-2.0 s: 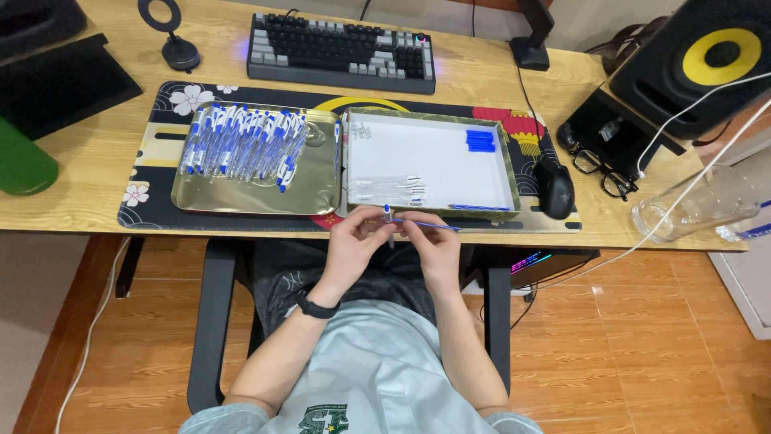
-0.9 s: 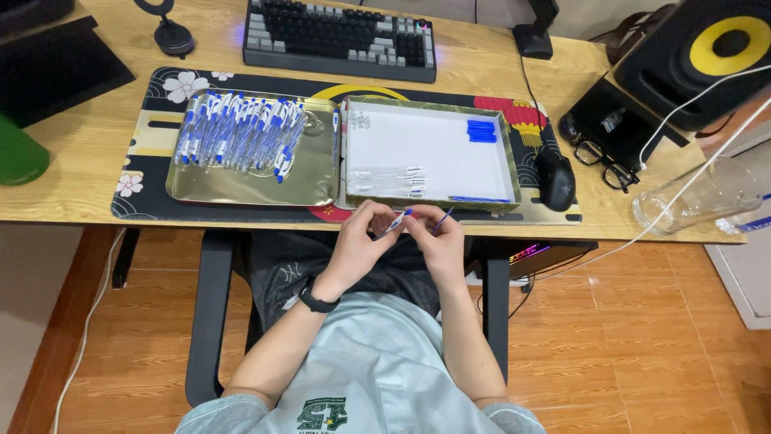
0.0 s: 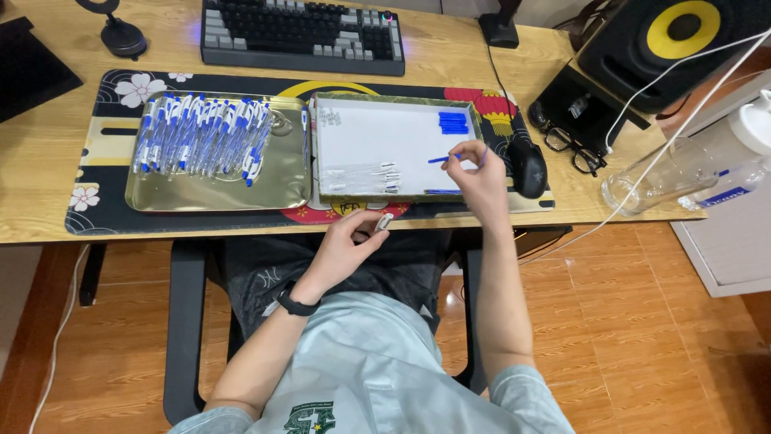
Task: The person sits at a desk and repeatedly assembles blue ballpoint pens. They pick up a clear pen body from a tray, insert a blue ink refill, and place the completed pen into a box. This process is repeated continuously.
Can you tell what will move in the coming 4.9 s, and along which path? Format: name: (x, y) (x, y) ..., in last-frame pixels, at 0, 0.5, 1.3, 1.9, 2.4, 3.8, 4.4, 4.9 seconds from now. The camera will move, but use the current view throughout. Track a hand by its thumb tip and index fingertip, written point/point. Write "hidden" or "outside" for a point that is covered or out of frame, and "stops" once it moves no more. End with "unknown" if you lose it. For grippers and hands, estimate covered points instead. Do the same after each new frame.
thin blue ink refill: (448, 158) (454, 146) (470, 119) (423, 232) (435, 201) (363, 164) (392, 85) (363, 93)
clear pen barrel with white clip: (382, 224) (381, 223) (379, 231) (363, 210) (376, 197) (360, 174) hidden hidden
blue pen plunger: (459, 157) (454, 135) (455, 135) (455, 135) (455, 135) (455, 135) hidden hidden
thin blue ink refill: hidden hidden hidden (382, 227) (364, 205) (329, 161) (331, 159) (319, 151)
left hand: (386, 235)/(387, 217) (384, 233)/(383, 217) (384, 231)/(382, 204) (354, 209)/(348, 181) (357, 209)/(361, 199) (327, 193)/(334, 187) (330, 195)/(336, 187) (319, 188)/(326, 181)
right hand: (450, 159)/(452, 152) (460, 148)/(458, 144) (453, 138)/(456, 134) (400, 236)/(394, 224) (384, 193)/(385, 180) (353, 178)/(354, 172) (349, 99)/(346, 102) (345, 115)/(354, 122)

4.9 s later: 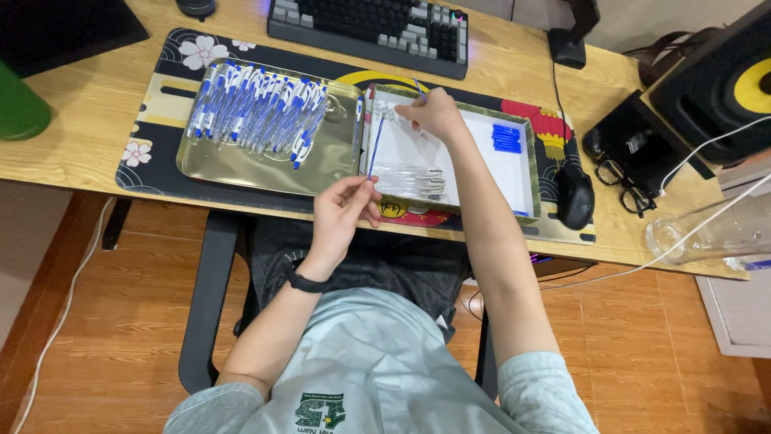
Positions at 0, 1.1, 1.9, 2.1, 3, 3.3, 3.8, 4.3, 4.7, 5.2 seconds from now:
thin blue ink refill: (423, 92) (497, 178) (518, 185) (516, 181) (474, 203) (476, 217) (480, 230) (455, 234) (449, 247) (438, 248)
thin blue ink refill: (376, 147) (490, 192) (502, 208) (502, 208) hidden hidden hidden hidden hidden hidden
clear pen barrel with white clip: (308, 135) hidden hidden hidden (407, 205) (424, 218) (432, 222) (407, 188) (385, 187) (385, 190)
blue pen plunger: hidden hidden hidden hidden (370, 225) (409, 234) hidden hidden hidden hidden
left hand: (369, 184)/(375, 178) (322, 151)/(326, 142) (313, 149)/(305, 143) (313, 155)/(301, 151) (397, 223)/(393, 210) (412, 241)/(417, 224) (425, 235)/(433, 222) (396, 204)/(406, 198) (408, 211)/(409, 193) (404, 208)/(403, 192)
right hand: (400, 111)/(406, 119) (488, 196)/(489, 194) (502, 204)/(501, 200) (500, 196)/(494, 190) (446, 200)/(440, 181) (447, 206)/(443, 193) (472, 216)/(440, 236) (438, 225)/(436, 215) (430, 230)/(426, 221) (420, 231)/(418, 219)

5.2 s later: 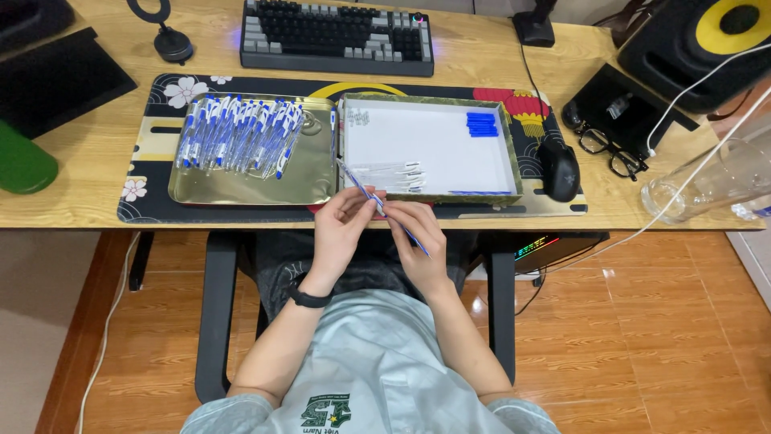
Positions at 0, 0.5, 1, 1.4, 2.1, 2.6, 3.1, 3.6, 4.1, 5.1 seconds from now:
thin blue ink refill: (407, 231) (408, 232) (426, 209) (448, 206) (428, 219) (447, 227) (490, 131) (466, 121) (456, 121) (480, 162)
clear pen barrel with white clip: (363, 189) (354, 187) (378, 195) (366, 189) (334, 184) (316, 177) (293, 171) (292, 168) (304, 166) (279, 123)
blue pen plunger: hidden hidden hidden (395, 224) (391, 210) (403, 215) (481, 123) (475, 114) hidden hidden
thin blue ink refill: hidden hidden hidden hidden (350, 190) (356, 195) (347, 192) (346, 189) (357, 189) (470, 173)
left hand: (376, 201)/(374, 186) (374, 201)/(370, 184) (390, 215)/(388, 202) (385, 208)/(386, 194) (354, 194)/(355, 182) (328, 185)/(329, 175) (308, 178)/(308, 167) (309, 175)/(308, 165) (327, 177)/(323, 164) (298, 131)/(295, 122)
right hand: (389, 218)/(383, 206) (389, 218)/(382, 208) (404, 210)/(400, 203) (438, 203)/(426, 197) (397, 215)/(396, 208) (412, 219)/(413, 215) (481, 132)/(474, 122) (491, 118)/(480, 115) (449, 124)/(445, 118) (491, 177)/(490, 176)

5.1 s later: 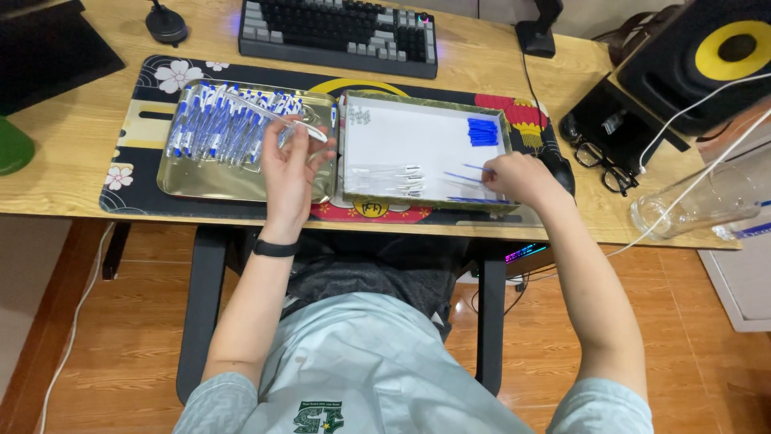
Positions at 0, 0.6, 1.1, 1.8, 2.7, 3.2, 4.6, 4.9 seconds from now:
thin blue ink refill: (478, 169) (469, 167) (427, 137) (450, 131) (392, 110) (381, 99) (455, 180) (470, 197)
clear pen barrel with white clip: (279, 118) (370, 112) (381, 101) (378, 169) hidden hidden hidden hidden
clear pen barrel with white clip: hidden hidden hidden hidden hidden hidden (401, 196) (402, 213)
left hand: (299, 128)/(296, 117) (373, 132)/(372, 117) (374, 111)/(379, 101) (366, 182)/(367, 177) (298, 149)/(292, 140) (297, 148)/(292, 139) (389, 211)/(395, 195) (399, 226)/(409, 223)
right hand: (488, 185)/(487, 183) (470, 181)/(466, 179) (425, 155)/(422, 153) (437, 147)/(432, 147) (391, 131)/(395, 121) (385, 114)/(386, 113) (417, 184)/(415, 172) (455, 204)/(436, 193)

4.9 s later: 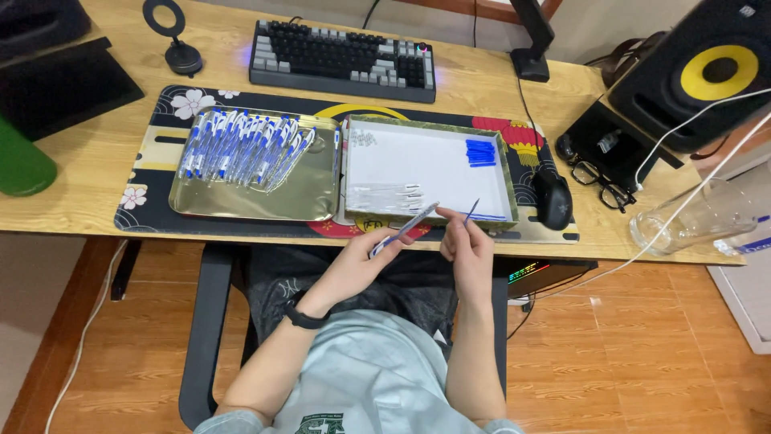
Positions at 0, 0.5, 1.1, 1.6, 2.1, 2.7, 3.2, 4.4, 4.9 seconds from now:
thin blue ink refill: (470, 213) (433, 237) (413, 250) (423, 237) (448, 227) (438, 236) (446, 246) (492, 129) (454, 167)
clear pen barrel with white clip: (405, 229) (375, 206) (361, 205) (378, 219) (361, 211) (344, 208) (331, 201) stops
blue pen plunger: hidden hidden hidden hidden (391, 234) (399, 228) (400, 231) (488, 138) (477, 143)
left hand: (402, 242)/(411, 239) (383, 225)/(387, 212) (384, 223)/(382, 210) (395, 237)/(392, 225) (381, 225)/(383, 212) (364, 216)/(369, 205) (342, 204)/(350, 202) stops
right hand: (455, 220)/(437, 210) (408, 232)/(402, 222) (394, 236)/(390, 225) (401, 233)/(394, 229) (434, 225)/(418, 214) (407, 236)/(403, 230) (409, 238)/(410, 230) (487, 140)/(483, 129) (487, 138)/(481, 132)

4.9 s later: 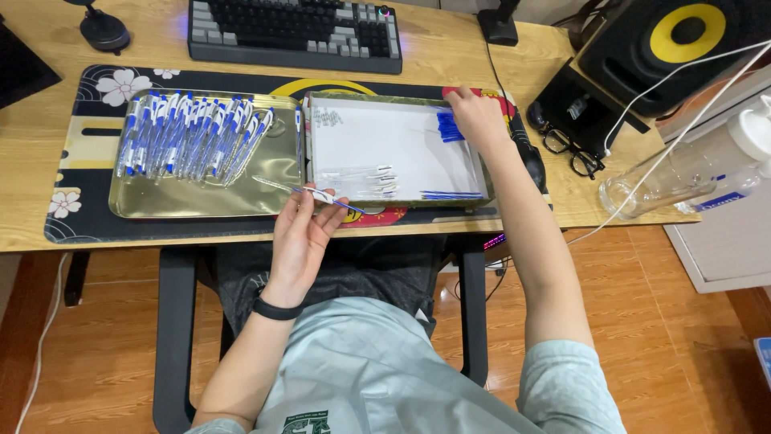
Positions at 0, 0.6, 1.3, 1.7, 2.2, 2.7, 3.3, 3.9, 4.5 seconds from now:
thin blue ink refill: (429, 145) (371, 215) (447, 164) (451, 176) (402, 156) (363, 122) (371, 102) (363, 93) (362, 100)
clear pen barrel with white clip: (295, 189) (292, 187) (265, 179) (264, 178) (306, 113) (344, 81) (323, 63) (314, 66) (323, 82)
thin blue ink refill: (334, 203) (338, 208) (437, 182) (447, 195) hidden hidden hidden hidden hidden
left hand: (305, 193)/(313, 190) (311, 194)/(315, 189) (284, 185)/(289, 177) (281, 184)/(286, 176) (326, 132)/(324, 121) (347, 104)/(345, 100) (338, 82)/(336, 84) (334, 80)/(332, 83) (324, 103)/(320, 106)
right hand: (459, 108)/(453, 101) (359, 227)/(354, 211) (451, 188)/(450, 172) (453, 197)/(452, 194) (389, 172)/(387, 167) (351, 135)/(352, 136) (353, 116)/(352, 116) (350, 106)/(350, 109) (356, 114)/(358, 127)

